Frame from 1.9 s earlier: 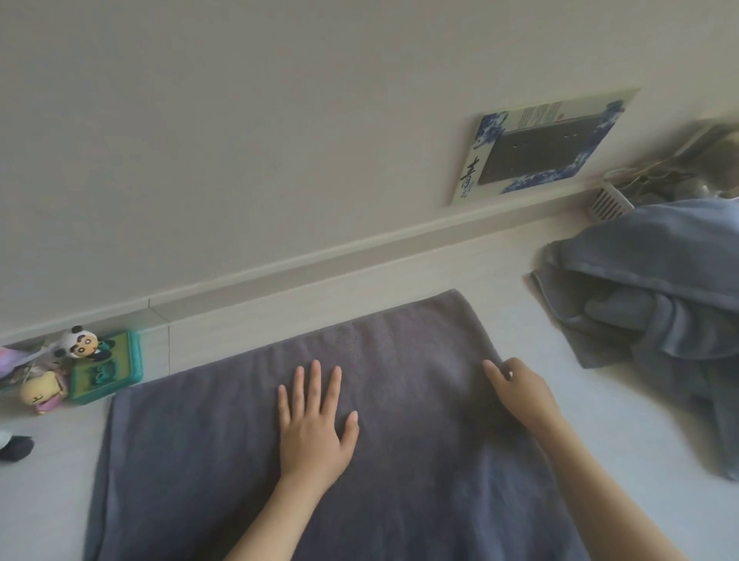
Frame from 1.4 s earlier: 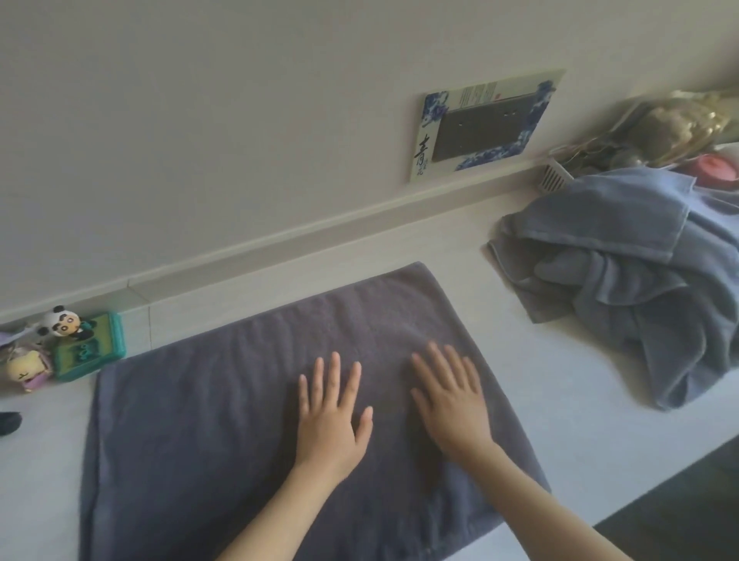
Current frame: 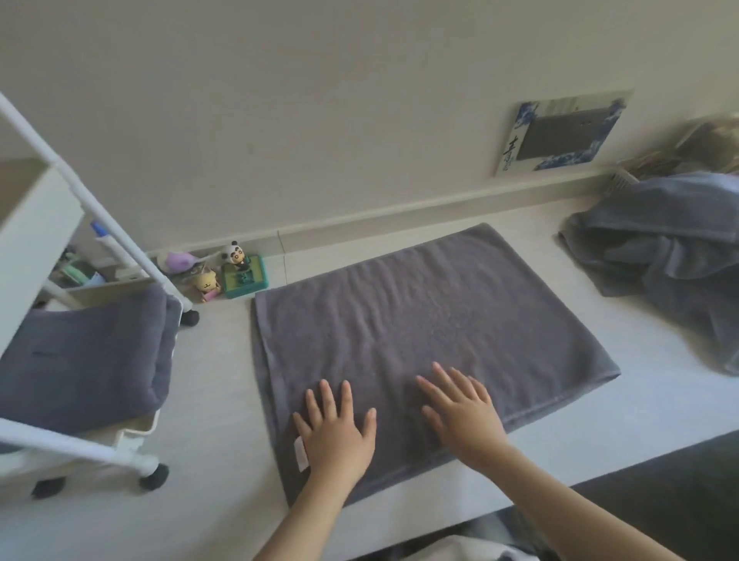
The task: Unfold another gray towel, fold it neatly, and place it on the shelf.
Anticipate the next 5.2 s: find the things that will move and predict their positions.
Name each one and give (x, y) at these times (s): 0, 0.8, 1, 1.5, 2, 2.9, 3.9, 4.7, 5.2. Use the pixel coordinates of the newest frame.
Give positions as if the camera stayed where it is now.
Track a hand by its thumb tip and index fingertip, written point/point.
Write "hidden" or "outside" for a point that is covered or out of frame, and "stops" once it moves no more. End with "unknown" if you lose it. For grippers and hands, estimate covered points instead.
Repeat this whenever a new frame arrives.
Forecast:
gray towel: (416, 341) (474, 335) (473, 335) (484, 340) (515, 355) (512, 352) (519, 347) (525, 341) (524, 343)
left hand: (372, 406)/(342, 378) (378, 398)/(389, 404) (382, 416)/(390, 410) (398, 410)/(394, 402) (474, 360)/(450, 351) (466, 322)/(462, 318) (466, 322)/(466, 311) (478, 394)/(473, 380) (476, 399)/(473, 394)
right hand: (425, 395)/(421, 381) (398, 475)/(405, 442) (399, 458)/(408, 441) (464, 422)/(467, 428) (557, 395)/(567, 403) (543, 370)/(556, 371) (599, 362)/(597, 352) (545, 405)/(542, 398) (529, 422)/(531, 425)

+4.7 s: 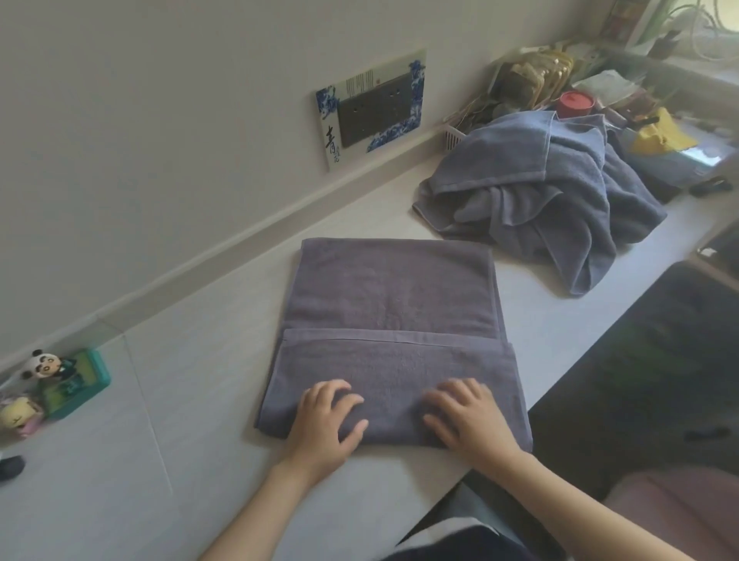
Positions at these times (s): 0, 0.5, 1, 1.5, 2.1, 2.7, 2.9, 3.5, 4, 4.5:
gray towel: (395, 345) (391, 354) (377, 398) (380, 336) (379, 331) (368, 328) (386, 327) (417, 315) (457, 300) (449, 316)
left hand: (364, 420)/(359, 402) (363, 426)/(363, 418) (362, 433)/(353, 444) (350, 282)/(341, 301) (369, 329)/(362, 306) (290, 335)/(262, 325) (297, 331)/(273, 347) (390, 272)/(351, 264) (485, 282)/(467, 280) (448, 310)/(417, 293)
right hand: (425, 407)/(426, 394) (415, 431)/(421, 428) (425, 418)/(428, 421) (390, 278)/(398, 285) (376, 317)/(375, 299) (388, 306)/(395, 280) (365, 325)/(371, 302) (450, 290)/(439, 285) (488, 279)/(489, 307) (466, 309)/(477, 292)

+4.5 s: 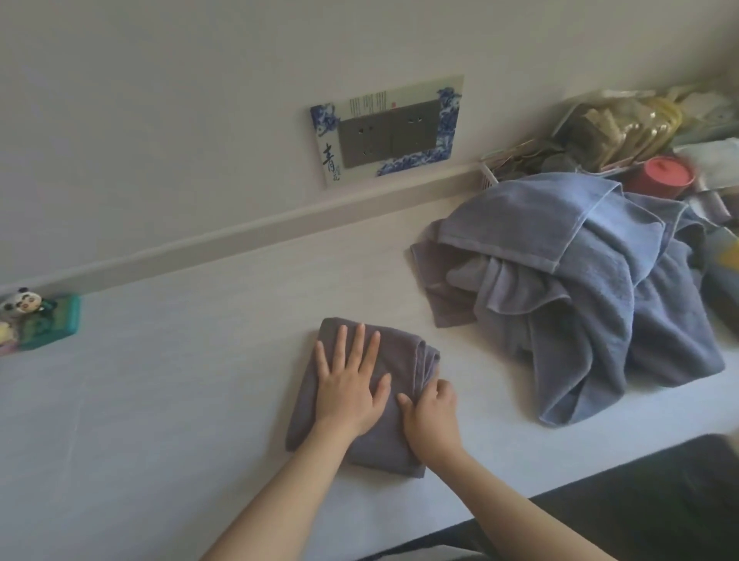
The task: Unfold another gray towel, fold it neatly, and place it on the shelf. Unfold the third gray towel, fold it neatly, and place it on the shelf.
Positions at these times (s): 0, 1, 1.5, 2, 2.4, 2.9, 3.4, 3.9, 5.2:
gray towel: (367, 397) (64, 438) outside outside outside outside outside stops
gray towel: (577, 272) (577, 272) (577, 272) (577, 272) (577, 272) (577, 272) (577, 272) (577, 272) (596, 278)
left hand: (384, 382)/(367, 348) (17, 436)/(66, 433) outside outside outside outside outside (313, 311)/(324, 314) (386, 238)/(383, 233)
right hand: (402, 390)/(431, 372) (111, 403)/(145, 386) outside outside outside outside outside (367, 311)/(364, 299) (510, 232)/(510, 213)

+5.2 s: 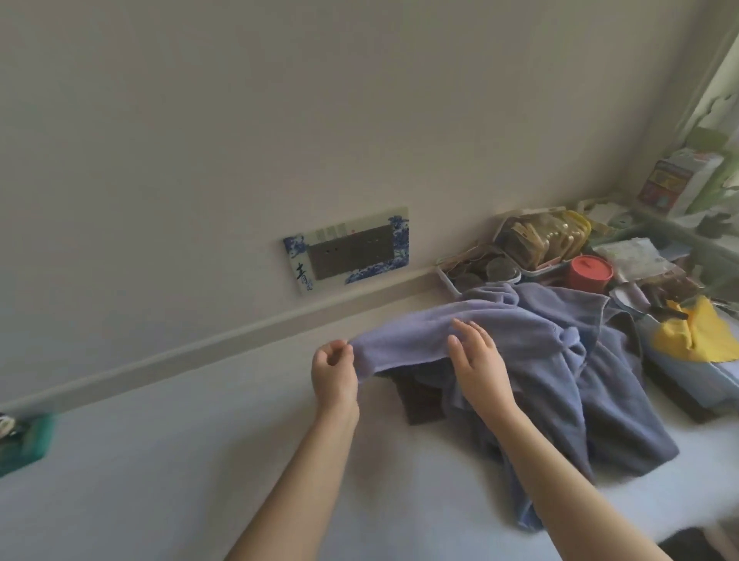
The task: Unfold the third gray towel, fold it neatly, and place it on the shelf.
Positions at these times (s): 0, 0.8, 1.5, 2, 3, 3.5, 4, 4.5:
gray towel: (537, 370) outside outside outside (101, 534) (87, 555) outside outside
left hand: (345, 347)/(342, 343) outside outside outside outside outside outside outside
right hand: (450, 337)/(450, 319) (129, 530)/(151, 539) (82, 494)/(73, 516) outside outside/(116, 535) (135, 555)/(157, 507) outside outside/(136, 547)

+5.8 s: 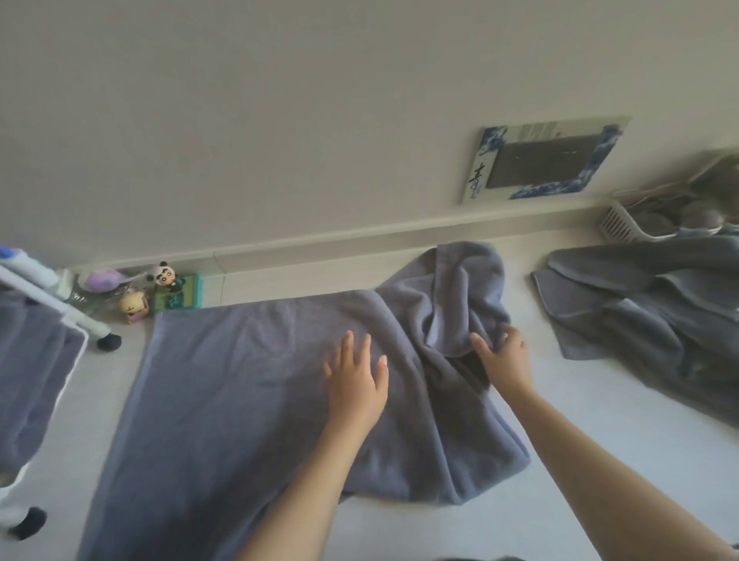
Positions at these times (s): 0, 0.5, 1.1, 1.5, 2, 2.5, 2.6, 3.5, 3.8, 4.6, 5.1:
gray towel: (335, 399) (351, 365) (483, 405) (495, 381) (631, 396) outside outside outside outside (399, 420) (386, 418)
left hand: (382, 356)/(368, 340) (467, 304)/(460, 300) (663, 269)/(681, 269) (713, 347)/(735, 364) outside outside outside outside outside (248, 293)/(256, 305) (259, 325)/(254, 334)
right hand: (474, 334)/(503, 326) (517, 317)/(518, 325) outside outside outside outside outside outside outside (291, 410)/(288, 443) (228, 483)/(239, 487)

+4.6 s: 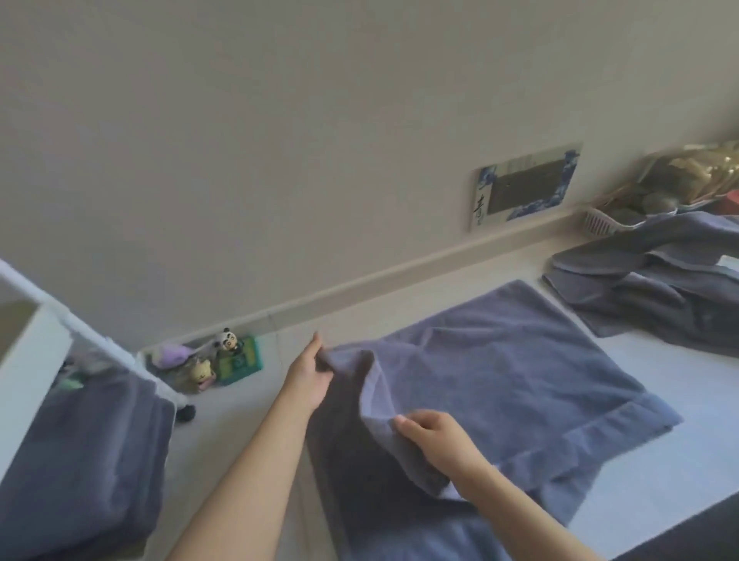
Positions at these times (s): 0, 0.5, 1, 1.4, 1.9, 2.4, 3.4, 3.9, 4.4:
gray towel: (491, 405) (471, 415) (462, 419) (471, 416) (476, 394) (473, 402) (483, 298) (456, 248) (468, 221)
left hand: (322, 332)/(333, 341) (326, 367)/(322, 377) (304, 387)/(292, 390) (305, 382)/(297, 383) (321, 394)/(316, 401) (325, 398)/(302, 392) (322, 199)/(312, 178) (261, 57)/(278, 79) (305, 66)/(312, 78)
right hand: (396, 417)/(406, 444) (353, 503)/(360, 510) (356, 522)/(380, 532) (376, 488)/(385, 488) (449, 457)/(459, 469) outside/(448, 559) (630, 168)/(623, 151) (644, 145)/(665, 142) (607, 39)/(596, 37)

